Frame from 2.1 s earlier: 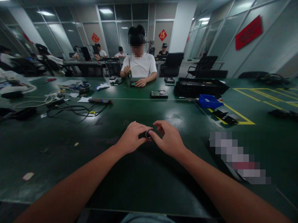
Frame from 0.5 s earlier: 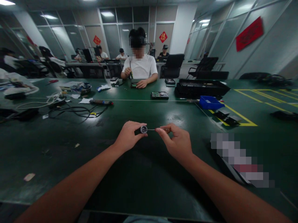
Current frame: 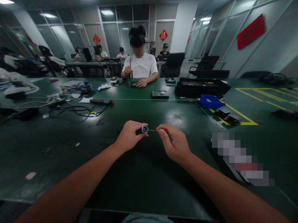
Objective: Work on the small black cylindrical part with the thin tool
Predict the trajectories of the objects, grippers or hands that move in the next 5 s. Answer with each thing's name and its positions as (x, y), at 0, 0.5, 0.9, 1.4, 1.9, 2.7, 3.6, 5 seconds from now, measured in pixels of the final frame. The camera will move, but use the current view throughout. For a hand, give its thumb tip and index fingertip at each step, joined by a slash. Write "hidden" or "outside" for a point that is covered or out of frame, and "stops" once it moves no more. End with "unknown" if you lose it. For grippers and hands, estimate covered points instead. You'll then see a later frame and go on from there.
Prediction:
thin red-handled screwdriver: (157, 131) (162, 126) (160, 126) (157, 132) (157, 130) (161, 126) (159, 125) (158, 128)
right hand: (159, 131)/(155, 131) (171, 118)/(166, 121) (167, 123)/(163, 122) (156, 130)/(167, 139) (158, 133)/(155, 131) (167, 120)/(164, 122) (167, 121)/(164, 122) (160, 128)/(158, 126)

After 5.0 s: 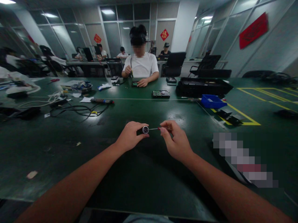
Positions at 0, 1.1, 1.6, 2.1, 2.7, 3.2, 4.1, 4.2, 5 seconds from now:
small dark round insert: hidden hidden hidden hidden hidden hidden (150, 139) (150, 139) (149, 132)
right hand: (161, 128)/(160, 125) (164, 124)/(161, 124) (164, 125)/(161, 125) (167, 125)/(164, 124) (163, 126)/(160, 126) (165, 126)/(162, 126) (159, 131)/(155, 132) (156, 133)/(154, 134) (152, 132)/(150, 131)

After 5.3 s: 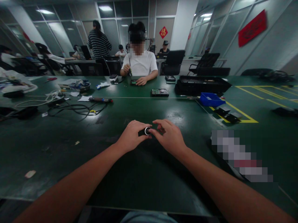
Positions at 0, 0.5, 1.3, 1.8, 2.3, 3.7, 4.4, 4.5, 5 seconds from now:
thin red-handled screwdriver: (159, 128) (159, 128) (168, 127) (157, 126) (158, 125) (162, 124) (157, 126) (156, 128) (155, 129)
left hand: (150, 136)/(152, 127) (151, 137)/(153, 129) (145, 131)/(146, 122) (146, 131)/(146, 122) stops
right hand: (151, 129)/(152, 123) (150, 130)/(152, 124) (160, 125)/(157, 124) (160, 126)/(157, 122) (162, 124)/(159, 122) (170, 117)/(165, 120) (159, 124)/(160, 126) (157, 126)/(163, 132) (156, 127)/(166, 135)

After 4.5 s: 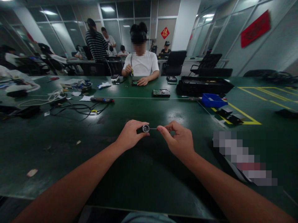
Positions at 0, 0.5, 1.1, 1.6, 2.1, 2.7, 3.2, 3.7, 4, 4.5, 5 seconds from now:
right hand: (159, 126)/(165, 132) (158, 127)/(168, 136) (159, 128)/(157, 127) (159, 127)/(157, 127) (161, 126)/(156, 123) (169, 118)/(166, 121) (167, 122)/(164, 123) (162, 124)/(162, 125) (161, 127)/(160, 127) (169, 117)/(165, 121) (167, 121)/(164, 121)

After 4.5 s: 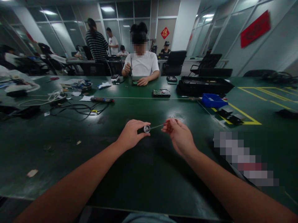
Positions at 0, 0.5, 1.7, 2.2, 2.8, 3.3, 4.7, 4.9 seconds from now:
thin red-handled screwdriver: (163, 125) (163, 125) (159, 130) (164, 126) (161, 126) (161, 127) (162, 124) (165, 126)
right hand: (170, 117)/(166, 121) (168, 121)/(165, 121) (162, 130)/(159, 131) (171, 117)/(168, 122) (165, 123)/(164, 125) (165, 124)/(162, 122) (168, 121)/(164, 121) (172, 116)/(168, 121)

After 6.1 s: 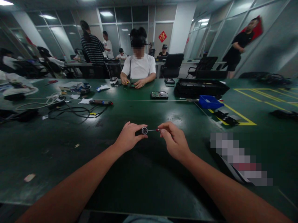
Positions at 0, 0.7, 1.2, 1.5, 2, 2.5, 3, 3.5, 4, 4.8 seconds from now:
thin red-handled screwdriver: (157, 130) (162, 125) (160, 126) (159, 126) (158, 131) (157, 131) (163, 126) stops
right hand: (162, 128)/(158, 129) (169, 120)/(166, 121) (166, 121)/(163, 122) (165, 122)/(163, 122) (156, 130)/(161, 133) (160, 129)/(158, 131) (170, 118)/(167, 121) (164, 124)/(162, 124) (164, 125)/(162, 125) (167, 126)/(164, 125)

